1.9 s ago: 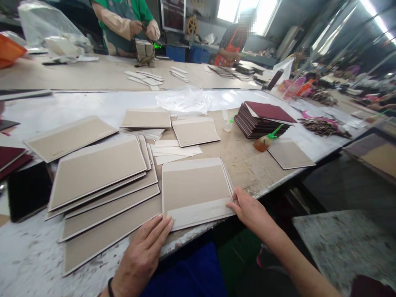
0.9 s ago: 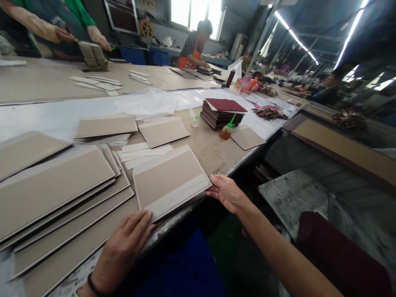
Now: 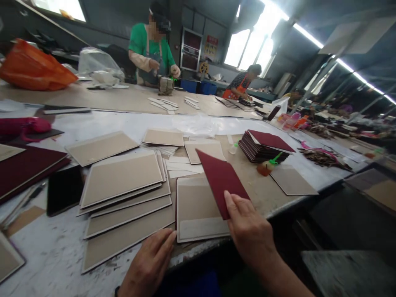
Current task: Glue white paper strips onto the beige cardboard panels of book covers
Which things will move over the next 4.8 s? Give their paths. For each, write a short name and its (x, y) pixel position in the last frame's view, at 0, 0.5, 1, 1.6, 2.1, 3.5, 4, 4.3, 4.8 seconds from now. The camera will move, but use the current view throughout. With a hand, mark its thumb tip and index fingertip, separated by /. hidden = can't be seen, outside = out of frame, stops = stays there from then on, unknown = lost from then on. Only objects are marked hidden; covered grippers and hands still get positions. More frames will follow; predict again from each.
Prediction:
maroon book cover with beige panel: (222, 181) (204, 204) stops
book cover with glue-streaked beige panel: (102, 148) (102, 148) (102, 148) (102, 148) (103, 145) (119, 202) stops
white paper strip: hidden hidden hidden hidden hidden hidden (183, 170) (178, 163) (173, 169)
left hand: (168, 249)/(177, 235) (147, 242)/(157, 226) (83, 209)/(74, 196) (87, 212)/(77, 199) (88, 210)/(77, 198) (90, 264)/(88, 258) unknown
right hand: (234, 210)/(225, 194) (206, 224)/(195, 217) (169, 191)/(167, 187) (139, 152)/(141, 154) (128, 148)/(128, 150) (174, 180)/(177, 182) (190, 169)/(188, 171) (188, 167)/(190, 170) (181, 176)/(188, 182)

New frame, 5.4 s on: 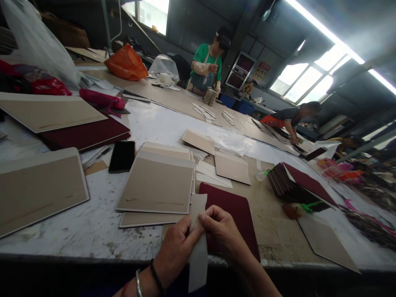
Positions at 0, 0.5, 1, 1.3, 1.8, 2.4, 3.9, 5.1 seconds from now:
white paper strip: (198, 241) (187, 249) (184, 252) (179, 252) (160, 246) (145, 238) (150, 207) (153, 203)
left hand: (203, 223)/(200, 234) (196, 234)/(197, 247) (188, 236)/(181, 252) (187, 231)/(190, 246) (163, 225)/(177, 231) (147, 226)/(156, 238) (111, 195)/(122, 192) (125, 198)/(124, 200)
right hand: (201, 214)/(207, 221) (197, 226)/(199, 237) (194, 225)/(198, 236) (189, 222)/(194, 235) (166, 220)/(174, 232) (154, 216)/(157, 231) (141, 199)/(147, 203) (174, 200)/(180, 204)

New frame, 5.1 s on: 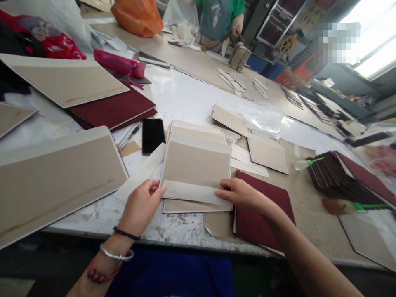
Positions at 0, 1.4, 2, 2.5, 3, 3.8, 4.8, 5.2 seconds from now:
right hand: (217, 192)/(225, 197) (223, 193)/(227, 196) (223, 192)/(228, 197) (223, 192)/(227, 196) (223, 192)/(227, 195) (223, 191)/(227, 193) (223, 190)/(229, 189) (233, 186)/(228, 190)

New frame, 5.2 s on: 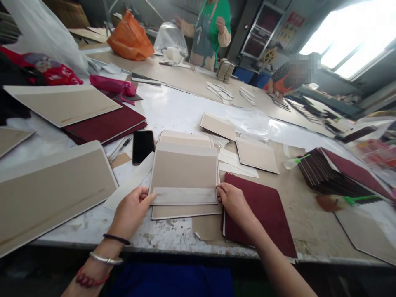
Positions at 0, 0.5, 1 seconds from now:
right hand: (220, 187)/(215, 192) (216, 190)/(214, 189) (217, 183)/(218, 179)

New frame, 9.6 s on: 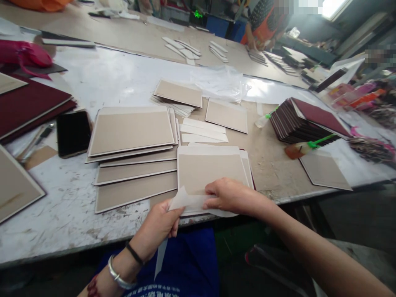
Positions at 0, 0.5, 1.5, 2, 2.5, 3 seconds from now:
white paper strip: (168, 227) (171, 229) (172, 233) (174, 233) (172, 231) (169, 233)
white paper strip: (204, 205) (213, 202) (213, 202) (217, 200) stops
left hand: (189, 204)/(181, 216) (192, 207)/(178, 227) (195, 208)/(180, 228) (196, 208)/(183, 224) (194, 206)/(182, 222) (191, 208)/(183, 216)
right hand: (207, 206)/(215, 205) (245, 194)/(251, 196) (242, 195)/(251, 196) (244, 193)/(253, 197) (255, 193)/(258, 195) (259, 203)/(250, 201)

